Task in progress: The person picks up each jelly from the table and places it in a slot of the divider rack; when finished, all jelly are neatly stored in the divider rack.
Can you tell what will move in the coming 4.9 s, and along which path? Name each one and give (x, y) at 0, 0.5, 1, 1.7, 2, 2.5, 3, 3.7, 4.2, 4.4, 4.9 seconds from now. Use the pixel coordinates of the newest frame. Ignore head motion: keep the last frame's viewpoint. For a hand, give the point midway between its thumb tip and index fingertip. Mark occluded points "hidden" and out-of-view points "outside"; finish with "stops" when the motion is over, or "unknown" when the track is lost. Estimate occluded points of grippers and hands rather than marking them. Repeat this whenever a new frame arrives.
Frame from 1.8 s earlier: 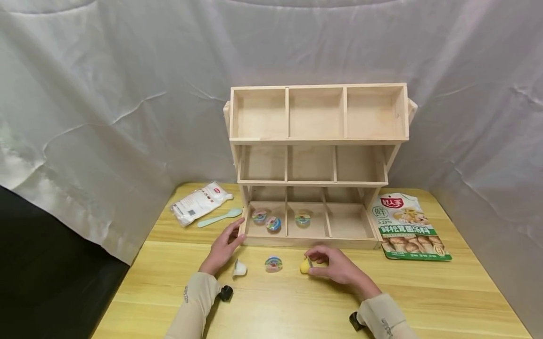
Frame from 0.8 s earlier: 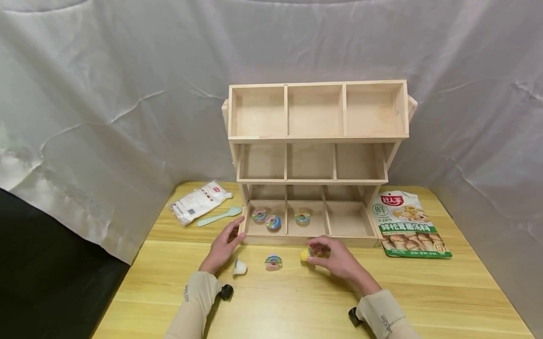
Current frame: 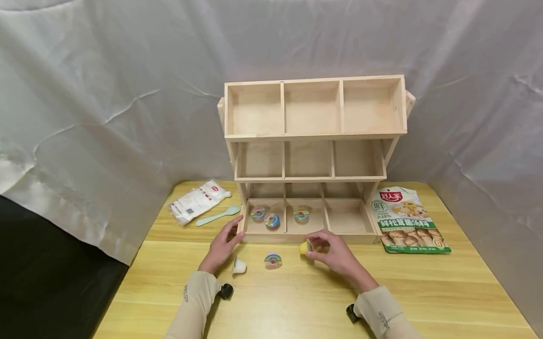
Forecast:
yellow jelly cup: (305, 248) (306, 239) (306, 229) (302, 223) (300, 222) (298, 221) (294, 223) stops
right hand: (307, 247) (308, 237) (309, 229) (304, 222) (301, 222) (298, 222) stops

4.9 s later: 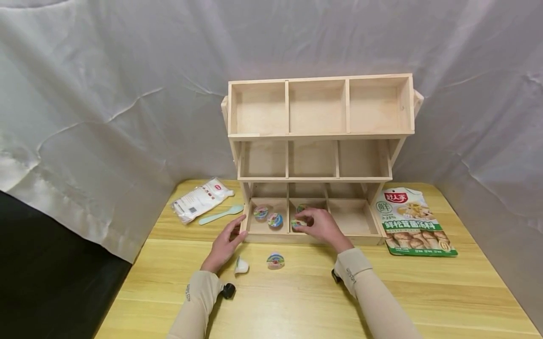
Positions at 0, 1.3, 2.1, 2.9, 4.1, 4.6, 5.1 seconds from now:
pink jelly cup: (275, 261) (275, 261) (275, 261) (270, 262) (270, 260) (277, 252) (285, 245)
right hand: (297, 223) (293, 237) (287, 257) (268, 263) (267, 260) (277, 249) (283, 242)

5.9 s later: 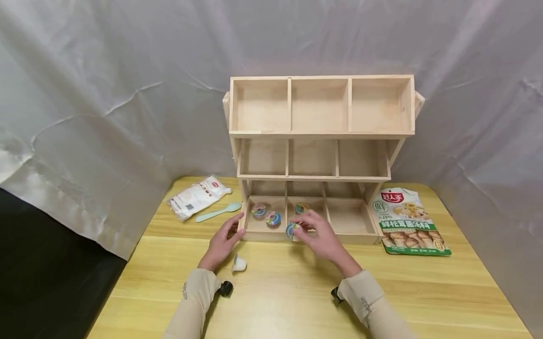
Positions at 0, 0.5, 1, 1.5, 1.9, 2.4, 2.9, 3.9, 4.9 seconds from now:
pink jelly cup: (293, 231) (310, 223) (318, 221) (319, 220) stops
right hand: (292, 227) (309, 214) (315, 215) (315, 218) (316, 219) (316, 221) (315, 221) (316, 220) (319, 218)

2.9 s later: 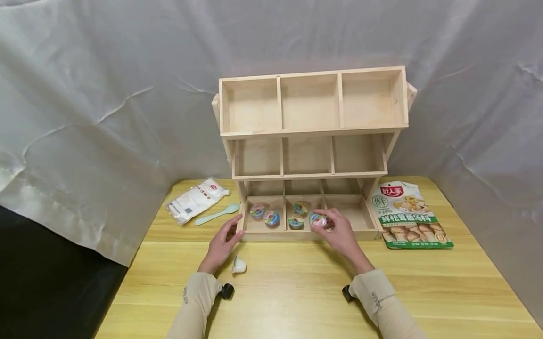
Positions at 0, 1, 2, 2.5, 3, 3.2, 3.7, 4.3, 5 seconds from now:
pink jelly cup: (317, 220) (318, 220) (321, 219) (342, 202) (353, 204) (350, 206) (347, 211) stops
right hand: (313, 219) (314, 219) (317, 216) (340, 199) (350, 201) (347, 204) (345, 209) stops

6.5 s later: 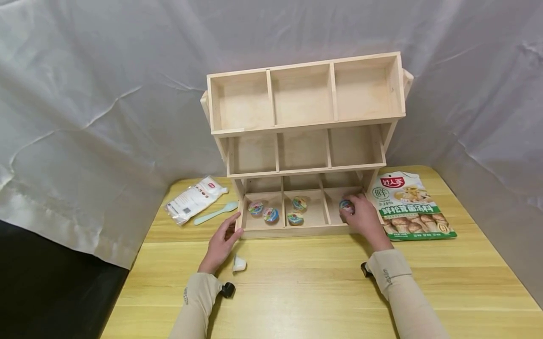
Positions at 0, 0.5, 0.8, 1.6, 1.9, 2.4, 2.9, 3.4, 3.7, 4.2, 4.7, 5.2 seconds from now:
left hand: (243, 221) (243, 221) (243, 221) (243, 221) (243, 221) (244, 221) (243, 221) (243, 221) (243, 221) (243, 221) (239, 219) (243, 243)

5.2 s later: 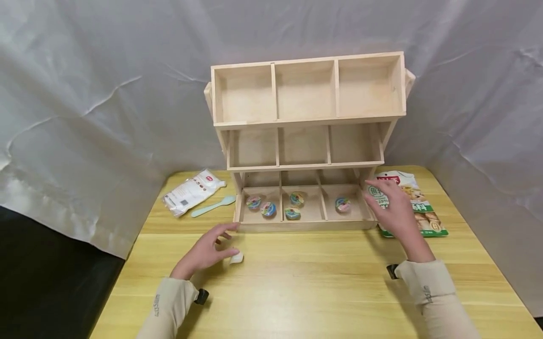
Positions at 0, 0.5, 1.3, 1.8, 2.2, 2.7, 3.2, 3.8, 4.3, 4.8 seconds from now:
white jelly cup: (238, 257) (237, 255) (239, 255) (253, 239) (280, 225) (313, 206) (334, 194) (331, 196) (338, 202) (338, 204)
left hand: (241, 237) (242, 255) (242, 255) (256, 240) (283, 226) (317, 208) (339, 195) (339, 197) (342, 203) (343, 206)
right hand: (366, 189) (364, 202) stops

